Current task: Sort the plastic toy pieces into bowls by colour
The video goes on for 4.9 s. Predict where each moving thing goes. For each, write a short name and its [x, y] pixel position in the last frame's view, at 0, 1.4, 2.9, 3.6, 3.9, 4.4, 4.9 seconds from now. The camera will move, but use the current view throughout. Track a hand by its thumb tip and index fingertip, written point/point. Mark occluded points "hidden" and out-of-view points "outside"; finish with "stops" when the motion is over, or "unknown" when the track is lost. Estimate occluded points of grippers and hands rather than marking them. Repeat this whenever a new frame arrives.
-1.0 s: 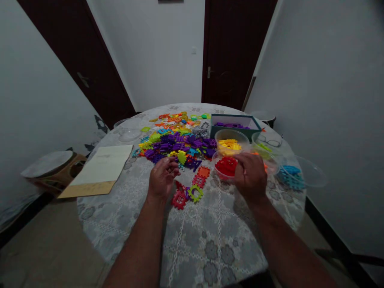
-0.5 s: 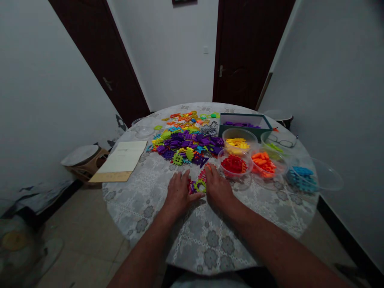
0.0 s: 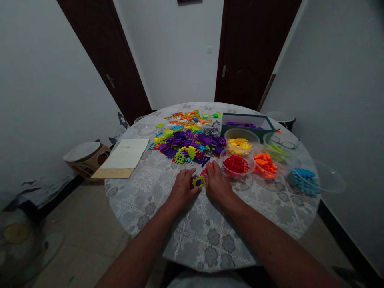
lime green ring gear piece: [199, 182] [200, 188] [202, 189] [202, 189] [201, 189] [203, 170] [217, 160]
orange square toy pieces: [205, 172] [204, 172] [205, 170] [204, 168] [205, 169] [259, 149] hidden
bunch of red toy pieces: hidden [195, 178] [194, 190] [193, 186] [193, 183] [192, 180] [205, 173]
left hand: [197, 188]/[197, 170] [198, 180]/[201, 175] [198, 195]/[199, 185] [199, 189]/[200, 185] [201, 198]/[196, 189] [203, 176]/[200, 172] [211, 159]/[216, 163]
right hand: [209, 178]/[208, 165] [207, 173]/[204, 172] [207, 171]/[204, 170] [206, 170]/[203, 169] [206, 172]/[202, 170] [264, 155]/[259, 144] [246, 158]/[238, 148]

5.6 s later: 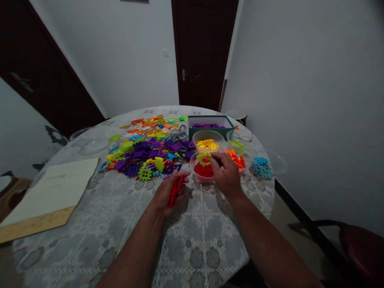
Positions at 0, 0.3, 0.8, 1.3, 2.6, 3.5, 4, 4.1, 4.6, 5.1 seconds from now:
lime green ring gear piece: [205, 159] [212, 155] [223, 145] [233, 144] hidden hidden hidden hidden hidden hidden
bunch of red toy pieces: [176, 190] [175, 188] [176, 187] [178, 185] [171, 195] [200, 171] hidden hidden hidden hidden
left hand: [181, 171]/[187, 174] [177, 180]/[184, 172] [181, 179]/[181, 170] [180, 175]/[179, 170] [165, 169]/[179, 173] [126, 172]/[135, 169] [123, 173]/[117, 165] [124, 171]/[119, 164] [132, 154]/[126, 156] [141, 152]/[134, 154]
right hand: [213, 161]/[208, 155] [220, 156]/[217, 152] [231, 145]/[229, 142] [206, 159]/[201, 154] [176, 197]/[167, 197] [200, 170]/[196, 166] [165, 178]/[173, 163] [163, 177]/[172, 163] stops

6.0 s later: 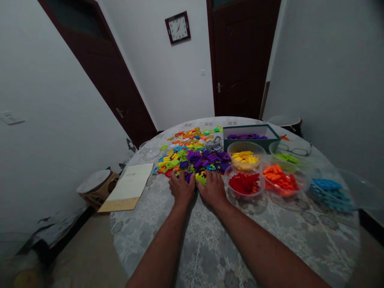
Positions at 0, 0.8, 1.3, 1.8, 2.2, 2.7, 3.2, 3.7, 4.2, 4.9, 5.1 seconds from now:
handful of mixed toy pieces: [196, 177] [200, 176] [197, 176] [189, 184] [191, 186] [192, 187] [192, 183] [194, 185] [195, 183] [190, 182] [191, 183]
orange gear piece: hidden [203, 172] hidden hidden hidden hidden hidden hidden [196, 175] [189, 173] [190, 174]
lime green solid gear piece: [202, 179] hidden hidden hidden hidden hidden hidden [182, 194] [186, 191] [185, 186] [184, 188]
left hand: [192, 175]/[185, 172] [196, 179]/[195, 174] [193, 179]/[193, 171] unknown
right hand: [200, 182]/[205, 172] [203, 175]/[204, 168] [198, 177]/[199, 170] [190, 187]/[188, 176] [189, 191]/[186, 178] [190, 189]/[187, 179] [194, 181]/[196, 167] [195, 183]/[195, 167] [198, 177]/[199, 164] [200, 176]/[198, 172] [198, 176]/[196, 173]

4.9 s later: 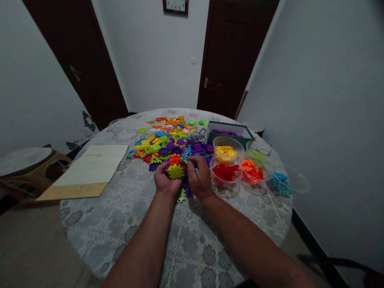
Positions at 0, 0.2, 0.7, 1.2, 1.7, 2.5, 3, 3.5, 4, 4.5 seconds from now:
handful of mixed toy pieces: [177, 169] [177, 170] [178, 169] [178, 169] [180, 170] [187, 176] [188, 177] [189, 181] stops
blue toy piece: hidden [187, 163] [250, 165] [294, 173] [279, 178] hidden hidden hidden hidden hidden
orange gear piece: [175, 160] [176, 161] [179, 160] [179, 161] [181, 162] [190, 165] [240, 154] hidden hidden hidden
purple toy piece: hidden hidden hidden hidden hidden hidden hidden [194, 168] [206, 163] [262, 163]
lime green solid gear piece: [175, 171] [175, 173] [177, 173] [177, 172] [178, 173] [185, 180] [185, 181] [185, 186] stops
left hand: [169, 162]/[171, 157] [170, 162]/[172, 158] [172, 161]/[176, 157] [172, 161]/[176, 157] [174, 163]/[178, 158] [185, 164]/[187, 162] [188, 164]/[193, 163] [190, 166]/[197, 167] [190, 165]/[195, 165] [192, 163]/[195, 169]
right hand: [190, 163]/[187, 159] [189, 162]/[187, 160] [253, 174]/[248, 165] [288, 180]/[287, 174] [278, 183]/[276, 180] [190, 169]/[189, 165] [243, 158]/[239, 154] [217, 167]/[214, 160] [210, 164]/[209, 161] [267, 162]/[264, 156]

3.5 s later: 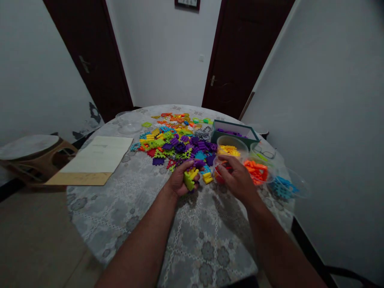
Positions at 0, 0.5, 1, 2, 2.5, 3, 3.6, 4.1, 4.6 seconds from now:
handful of mixed toy pieces: [192, 177] [191, 177] [193, 177] [193, 180] [189, 174] [187, 173] [185, 170] [189, 164] [192, 168]
purple toy piece: [199, 164] [211, 160] [267, 164] [260, 173] stops
purple gear piece: hidden hidden hidden [200, 167] [219, 162] [231, 131] hidden hidden hidden
lime green solid gear piece: [188, 182] [187, 183] [189, 182] [189, 187] [186, 181] [185, 178] [190, 175] [243, 153] hidden
yellow ridged toy piece: [193, 174] [191, 173] [196, 173] [195, 177] [190, 169] [187, 167] [183, 164] [188, 159] [196, 162]
left hand: [195, 162]/[200, 163] [194, 161]/[199, 161] [196, 159]/[199, 166] [197, 160]/[200, 169] [191, 156]/[192, 163] [185, 153]/[189, 161] [182, 152]/[183, 158] [185, 159]/[184, 155] [193, 159]/[191, 158]
right hand: [221, 165]/[218, 157] [215, 161]/[213, 158] [272, 163]/[269, 158] [203, 169]/[201, 164] [225, 167]/[222, 163] [234, 134]/[233, 127] [198, 175]/[195, 173] [249, 154]/[248, 152] [242, 153]/[239, 147]

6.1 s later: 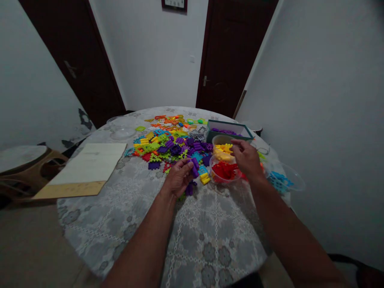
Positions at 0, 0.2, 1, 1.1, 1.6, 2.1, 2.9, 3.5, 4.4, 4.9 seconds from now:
bunch of dark purple toy pieces: hidden hidden hidden hidden hidden [186, 171] [185, 172] [179, 172] [181, 176] [181, 178]
left hand: [194, 163]/[191, 161] [195, 163]/[191, 164] [188, 159]/[185, 158] [191, 160]/[188, 159] [199, 168]/[198, 164] [178, 160]/[177, 160] [162, 161]/[158, 154] [168, 164]/[158, 159] [175, 167]/[174, 167] [176, 166]/[176, 169]
right hand: [232, 147]/[230, 141] [206, 167]/[204, 159] [206, 165]/[205, 162] [204, 165]/[203, 161] [200, 164]/[198, 162] unknown

